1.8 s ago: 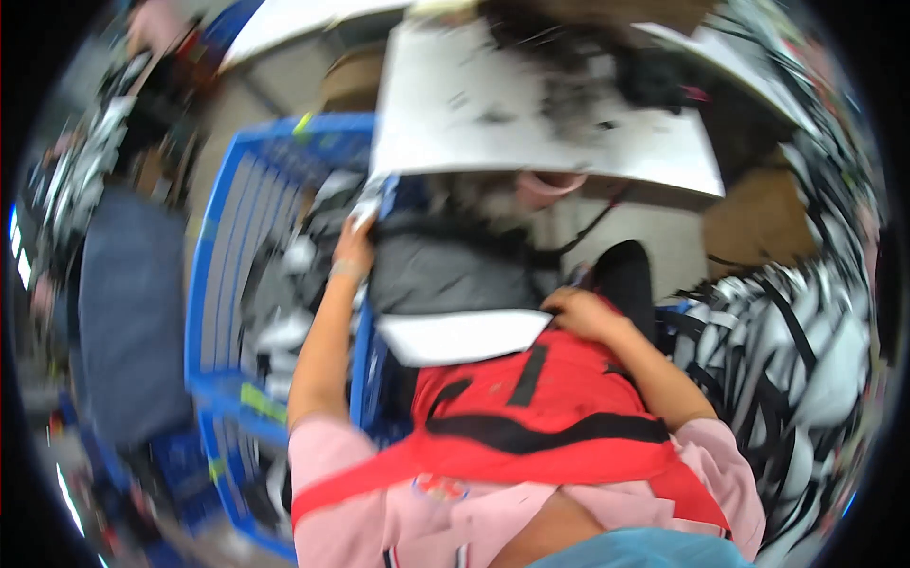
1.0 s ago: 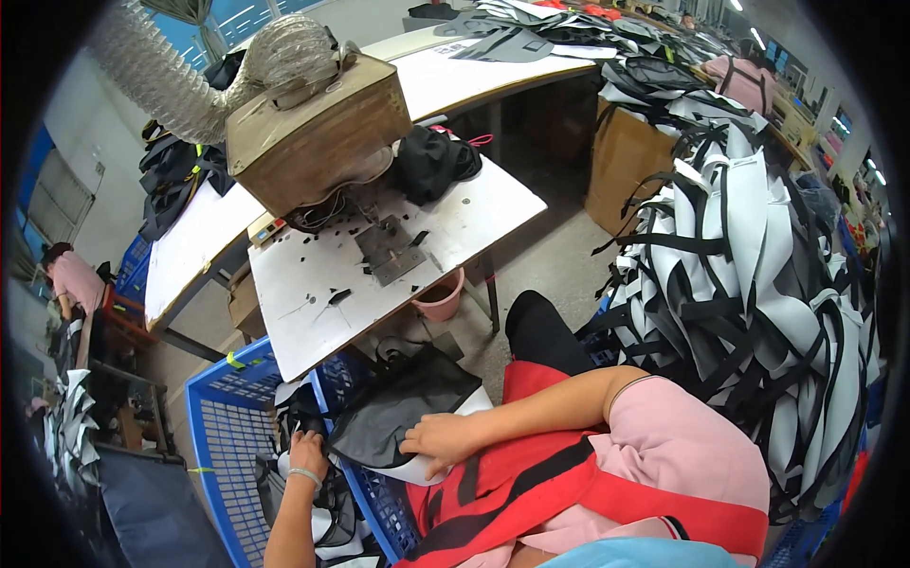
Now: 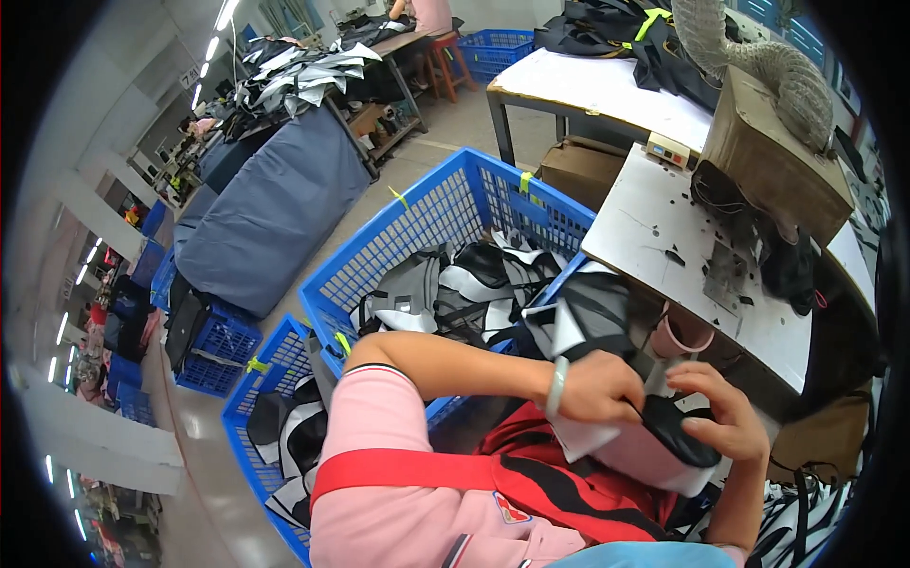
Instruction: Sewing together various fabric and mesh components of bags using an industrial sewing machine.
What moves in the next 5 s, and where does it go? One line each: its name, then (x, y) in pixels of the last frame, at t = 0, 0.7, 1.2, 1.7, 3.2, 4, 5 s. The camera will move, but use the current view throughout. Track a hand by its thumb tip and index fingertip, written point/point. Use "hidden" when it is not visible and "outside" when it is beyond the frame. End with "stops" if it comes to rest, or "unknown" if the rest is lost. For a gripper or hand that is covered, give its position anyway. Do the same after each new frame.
black mesh and white bag panel: (657, 443) (671, 476) (675, 476) (674, 468) (685, 443) (747, 377) (736, 354)
gray and white bag panel with straps: (583, 329) (596, 358) (595, 354) (596, 349) (597, 336) (669, 341) (666, 311)
left hand: (630, 419)/(627, 413) (666, 451)/(665, 444) (659, 444)/(659, 436) (659, 431)/(658, 424) (669, 407)/(664, 405) (747, 302)/(744, 305) (741, 259)/(740, 259)
right hand: (686, 431)/(675, 385) (666, 409)/(667, 380) (661, 433)/(661, 416) (666, 460)/(664, 424) (678, 427)/(676, 415) (765, 322)/(754, 322) (763, 278)/(757, 275)

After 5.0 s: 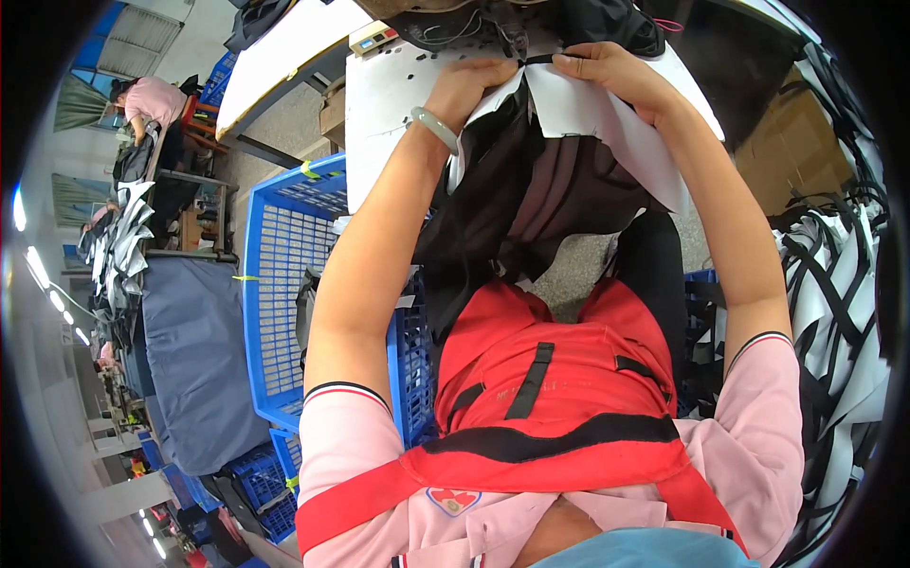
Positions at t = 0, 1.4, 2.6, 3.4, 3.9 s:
black mesh and white bag panel: (597, 163) (606, 267) (571, 245) hidden hidden
gray and white bag panel with straps: (476, 192) (532, 310) (618, 384) (637, 265) (627, 263)
black mesh and white bag panel: hidden (346, 305) (387, 357) (520, 309) (515, 311)
left hand: (510, 67)/(515, 66) (497, 241)/(498, 227) (583, 356)/(588, 344) (558, 285)/(559, 281) (561, 285)/(560, 284)
right hand: (552, 64)/(552, 63) (594, 319)/(592, 308) (610, 362)/(601, 344) (677, 269)/(660, 266) (660, 285)/(664, 278)

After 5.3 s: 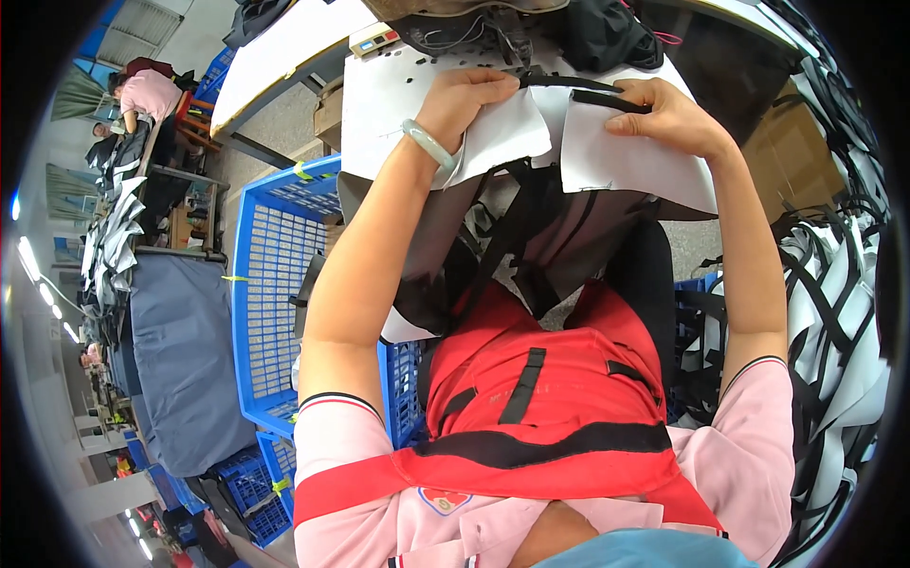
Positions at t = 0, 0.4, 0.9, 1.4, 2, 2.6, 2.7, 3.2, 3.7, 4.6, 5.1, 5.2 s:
gray and white bag panel with straps: (619, 199) (615, 194) (610, 184) (610, 231) (874, 228) hidden hidden (856, 341) hidden hidden hidden hidden
black mesh and white bag panel: (448, 213) (449, 211) (445, 216) (464, 253) (451, 307) (453, 303) (453, 303) (471, 302) (438, 300) (425, 318) (452, 308) (452, 302)
left hand: (512, 86)/(515, 85) (510, 83)/(514, 81) (508, 71)/(510, 67) (492, 196)/(494, 191) (538, 301)/(535, 299) unknown
right hand: (607, 131)/(633, 129) (601, 123)/(629, 125) (598, 107)/(627, 113) (621, 216)/(628, 205) unknown

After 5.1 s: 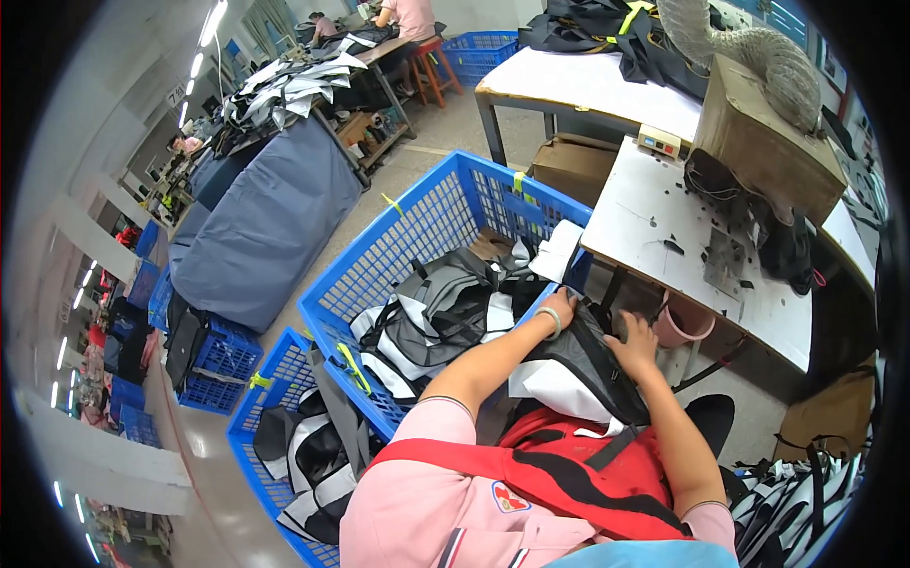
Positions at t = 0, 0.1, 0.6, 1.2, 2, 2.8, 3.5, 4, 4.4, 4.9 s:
black mesh and white bag panel: (576, 366) (575, 363) (580, 377) (647, 306) (717, 422) (711, 436) (749, 344) (742, 336) (743, 340) (751, 334)
gray and white bag panel with straps: (469, 284) (469, 284) (486, 269) (529, 294) (653, 369) (644, 375) (687, 305) (684, 292) stops
left hand: (574, 299)/(565, 291) (566, 299)/(563, 291) (549, 282)/(545, 279) (579, 285)/(572, 286) (712, 389)/(710, 386) (671, 410)/(667, 414) (737, 259)/(735, 262) (730, 237)/(731, 241) (738, 248)/(737, 251) (734, 234)/(738, 237)
right hand: (609, 339)/(623, 315) (606, 342)/(619, 325) (625, 361)/(617, 346) (711, 360)/(696, 339) (716, 398)/(722, 381) (696, 431)/(698, 417) (760, 286)/(756, 285) (757, 267)/(755, 267) (764, 275)/(761, 284) (782, 259)/(778, 266)

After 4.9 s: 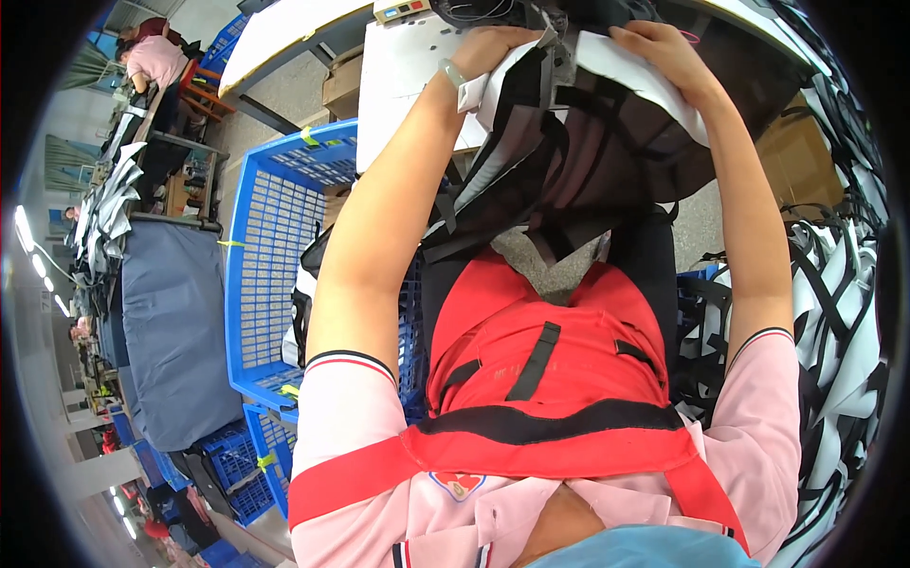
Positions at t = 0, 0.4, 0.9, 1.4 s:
black mesh and white bag panel: (626, 135) (641, 223) (605, 270) (590, 270)
gray and white bag panel with straps: (505, 142) (531, 239) (478, 237) (486, 235)
left hand: (531, 40)/(541, 41) (646, 283)/(648, 278) (554, 257)/(562, 254) (399, 203)/(405, 192)
right hand: (615, 34)/(617, 43) (593, 220)/(566, 193) (575, 255)/(561, 210) (562, 258)/(558, 228)

